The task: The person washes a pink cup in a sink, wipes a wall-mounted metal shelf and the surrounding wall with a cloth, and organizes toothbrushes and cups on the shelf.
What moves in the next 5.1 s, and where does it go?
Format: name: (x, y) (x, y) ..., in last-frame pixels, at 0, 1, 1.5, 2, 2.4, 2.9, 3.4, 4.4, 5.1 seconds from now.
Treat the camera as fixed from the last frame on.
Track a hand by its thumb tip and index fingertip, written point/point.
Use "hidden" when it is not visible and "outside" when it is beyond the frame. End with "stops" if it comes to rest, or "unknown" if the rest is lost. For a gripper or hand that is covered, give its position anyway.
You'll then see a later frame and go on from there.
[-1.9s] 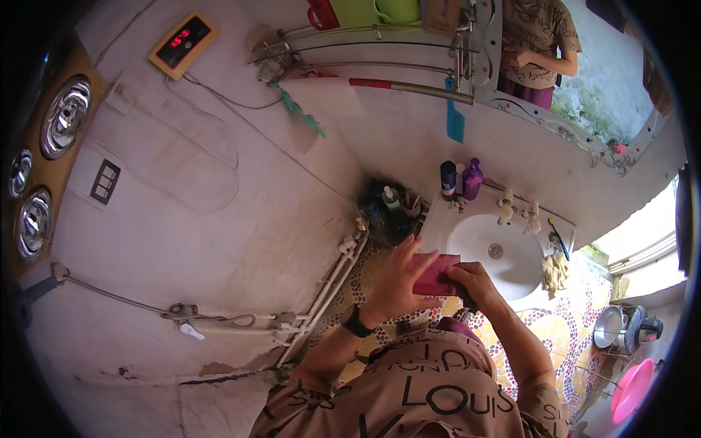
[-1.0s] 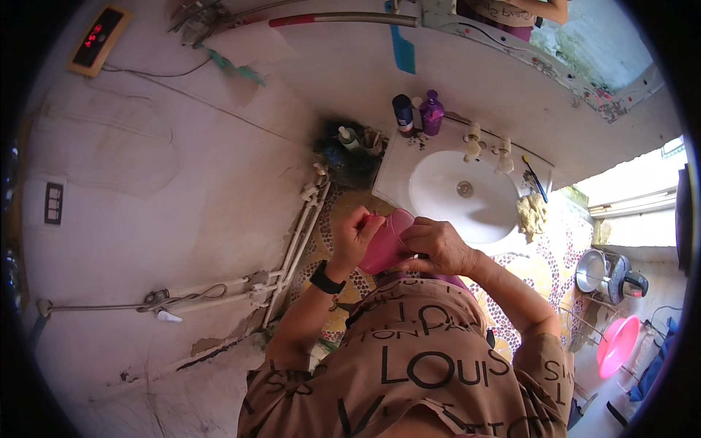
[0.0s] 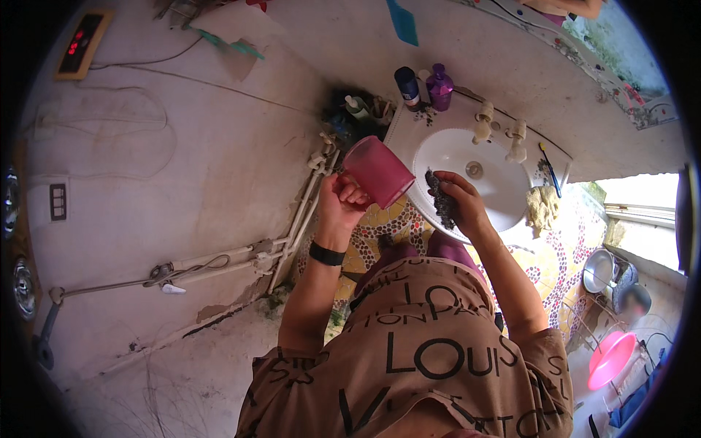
translucent pink cup: (378, 172) (420, 182) (454, 202) (466, 186) (476, 183) (489, 183) (492, 176) (489, 171) (486, 174)
steel wool scrubber: (439, 199) (452, 200) (486, 225) (515, 222) (522, 231) stops
left hand: (338, 173)/(344, 182) (388, 174)/(399, 176) (446, 194)/(450, 194) (455, 180)/(461, 181) (473, 176)/(475, 178) (484, 171)/(485, 171) (486, 163)/(489, 165) (482, 158)/(485, 161) (481, 155)/(480, 162)
right hand: (445, 185)/(436, 177) (438, 205)/(441, 179) (486, 211)/(483, 201) (517, 230)/(518, 217) (515, 172)/(533, 152) (512, 164)/(520, 147) (520, 168)/(517, 152) (520, 173)/(529, 151) (501, 161)/(493, 159)

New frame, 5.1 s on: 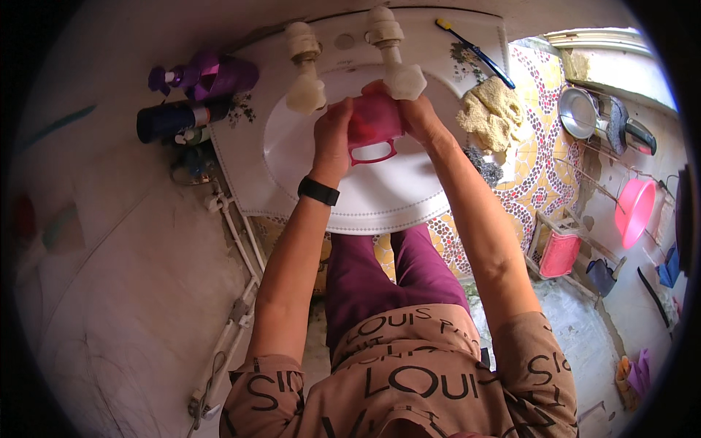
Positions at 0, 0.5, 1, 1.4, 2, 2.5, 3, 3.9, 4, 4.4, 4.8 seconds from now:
translucent pink cup: (375, 120) (363, 126) (388, 118) (400, 118) (380, 140) (384, 139) (374, 140) (381, 115) (379, 115) (376, 115) (367, 139)
left hand: (347, 102)/(355, 106) (331, 100)/(352, 105) (354, 87)/(360, 91) (390, 91)/(379, 76) (382, 110)/(384, 116) (393, 152)/(389, 119) (365, 111)/(367, 108) (359, 88)/(375, 96) (353, 85)/(387, 90) (346, 97)/(380, 96) (334, 118)/(367, 116)
right hand: (386, 86)/(373, 88) (402, 86)/(383, 85) (419, 103)/(393, 104) (417, 114)/(409, 101) (413, 149)/(401, 111) (411, 113)/(391, 109) (391, 97)/(376, 108) (410, 100)/(400, 97) (409, 97)/(401, 98) (418, 91)/(404, 57) (400, 96)/(392, 71)

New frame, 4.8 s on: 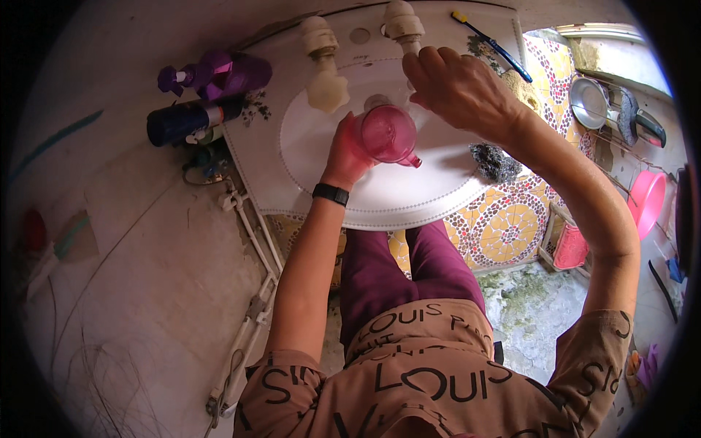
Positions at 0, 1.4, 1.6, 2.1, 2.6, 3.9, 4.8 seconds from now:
translucent pink cup: (386, 135) (360, 178) (367, 179) (397, 193) (399, 206) (339, 253) (288, 327)
steel wool scrubber: (495, 163) (460, 192) (406, 195) (393, 196) (387, 203) (323, 250) (259, 332)
left hand: (352, 114)/(385, 111) (307, 152)/(349, 142) (317, 151)/(350, 138) (366, 160)/(383, 145) (359, 176)/(380, 157) (281, 221)/(305, 197) (196, 298)/(213, 221)
right hand: (422, 92)/(413, 66) (469, 196)/(463, 169) (416, 208)/(415, 184) (398, 223)/(384, 201) (379, 213)/(368, 192) (320, 271)/(301, 260) (263, 343)/(214, 298)

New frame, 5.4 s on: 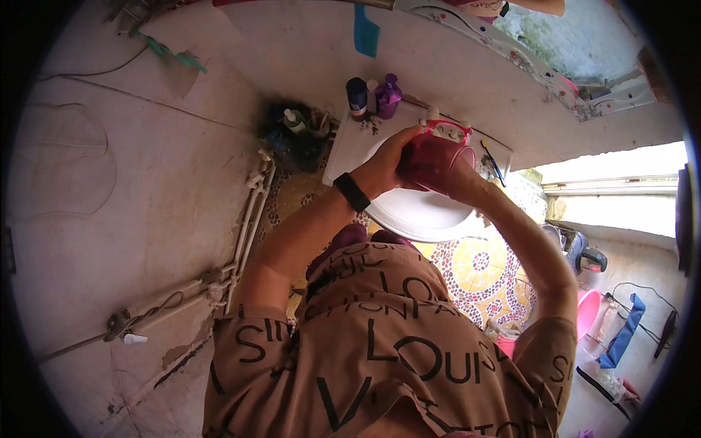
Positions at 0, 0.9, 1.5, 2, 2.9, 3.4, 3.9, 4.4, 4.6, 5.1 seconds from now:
translucent pink cup: (435, 163) (422, 168) (407, 183) (414, 168) (413, 175) (398, 165) (403, 176) (403, 175) (395, 177) (399, 170)
steel wool scrubber: (418, 161) (409, 165) (396, 180) (406, 165) (404, 173) (404, 166) (434, 163) (419, 181) (449, 197) (441, 206)
left hand: (418, 126)/(434, 139) (398, 131)/(413, 137) (391, 144)/(408, 150) (389, 141)/(402, 140) (401, 141)/(413, 155) (390, 142)/(410, 152) (391, 145)/(410, 152) (392, 153)/(407, 160) (379, 156)/(392, 163) (408, 180)/(404, 153)
right hand: (416, 179)/(404, 149) (411, 167)/(404, 147) (391, 194)/(381, 176) (401, 170)/(392, 159) (399, 187)/(389, 176) (415, 180)/(410, 174) (445, 179)/(439, 173) (427, 191)/(421, 185) (453, 193)/(447, 190) (445, 199)/(439, 200)

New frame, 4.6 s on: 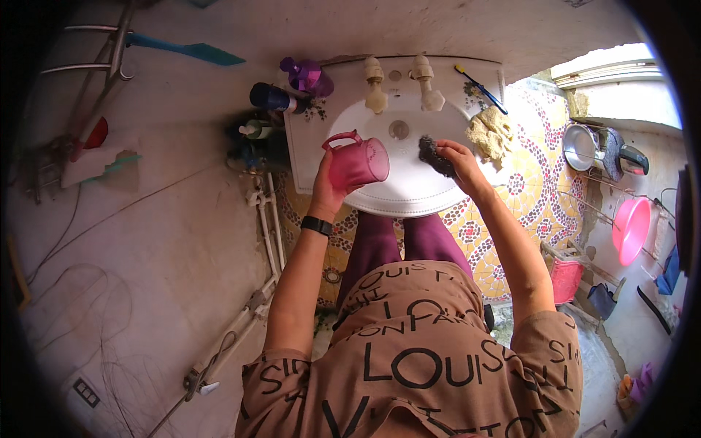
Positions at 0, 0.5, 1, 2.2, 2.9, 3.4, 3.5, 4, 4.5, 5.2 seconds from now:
translucent pink cup: (358, 163) (356, 156) (332, 170) (282, 252) (284, 255) (293, 252) (293, 249) (275, 227) (345, 165) (371, 174)
steel wool scrubber: (435, 155) (432, 165) (412, 159) (294, 186) (293, 127) (285, 123) hidden hidden hidden hidden
left hand: (327, 151)/(350, 146) (374, 161)/(352, 134) (301, 172)/(322, 160) (268, 258)/(277, 247) (274, 260)/(282, 249) (281, 256)/(290, 246) (280, 253)/(289, 244) (254, 227)/(266, 212) (361, 174)/(340, 151) (353, 172)/(347, 163)
right hand: (438, 150)/(430, 147) (434, 156)/(427, 159) (418, 156)/(411, 151) (296, 178)/(296, 178) (294, 129)/(294, 123) (290, 122)/(279, 116) (283, 125)/(275, 118) (287, 192)/(278, 189) (423, 157)/(415, 145) (409, 153)/(401, 140)

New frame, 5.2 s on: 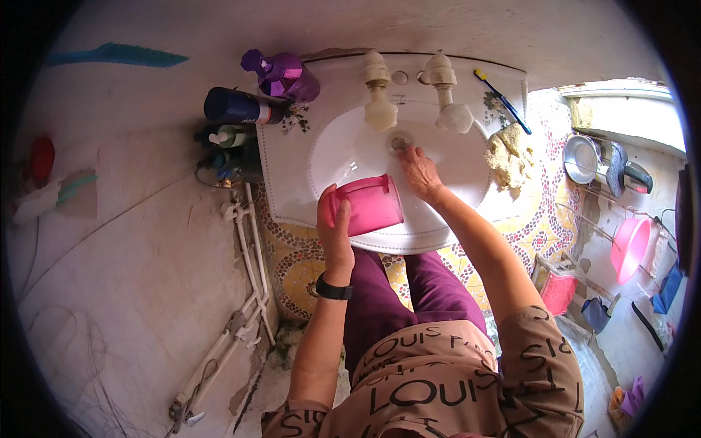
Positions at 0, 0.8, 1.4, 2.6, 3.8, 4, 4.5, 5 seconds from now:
translucent pink cup: (368, 205) (370, 200) (349, 213) (431, 161) (432, 142) (440, 140) (418, 145) (366, 180)
blue and yellow toothbrush: (504, 101) (498, 95) (496, 173) (456, 116) (472, 124) (472, 124) (472, 118) (475, 142)
left hand: (345, 203)/(337, 188) (333, 193)/(351, 184) (308, 193)/(332, 184) (415, 144)/(416, 158) (437, 151)/(434, 159) (438, 149)/(438, 163) (421, 158)/(420, 166) (363, 205)/(357, 207)
right hand: (410, 169)/(400, 154) (510, 110)/(510, 100) (478, 182)/(476, 162) (457, 136)/(456, 104) (471, 121)/(449, 115) (467, 119)/(448, 118) (464, 122)/(457, 109) (467, 161)/(472, 135)

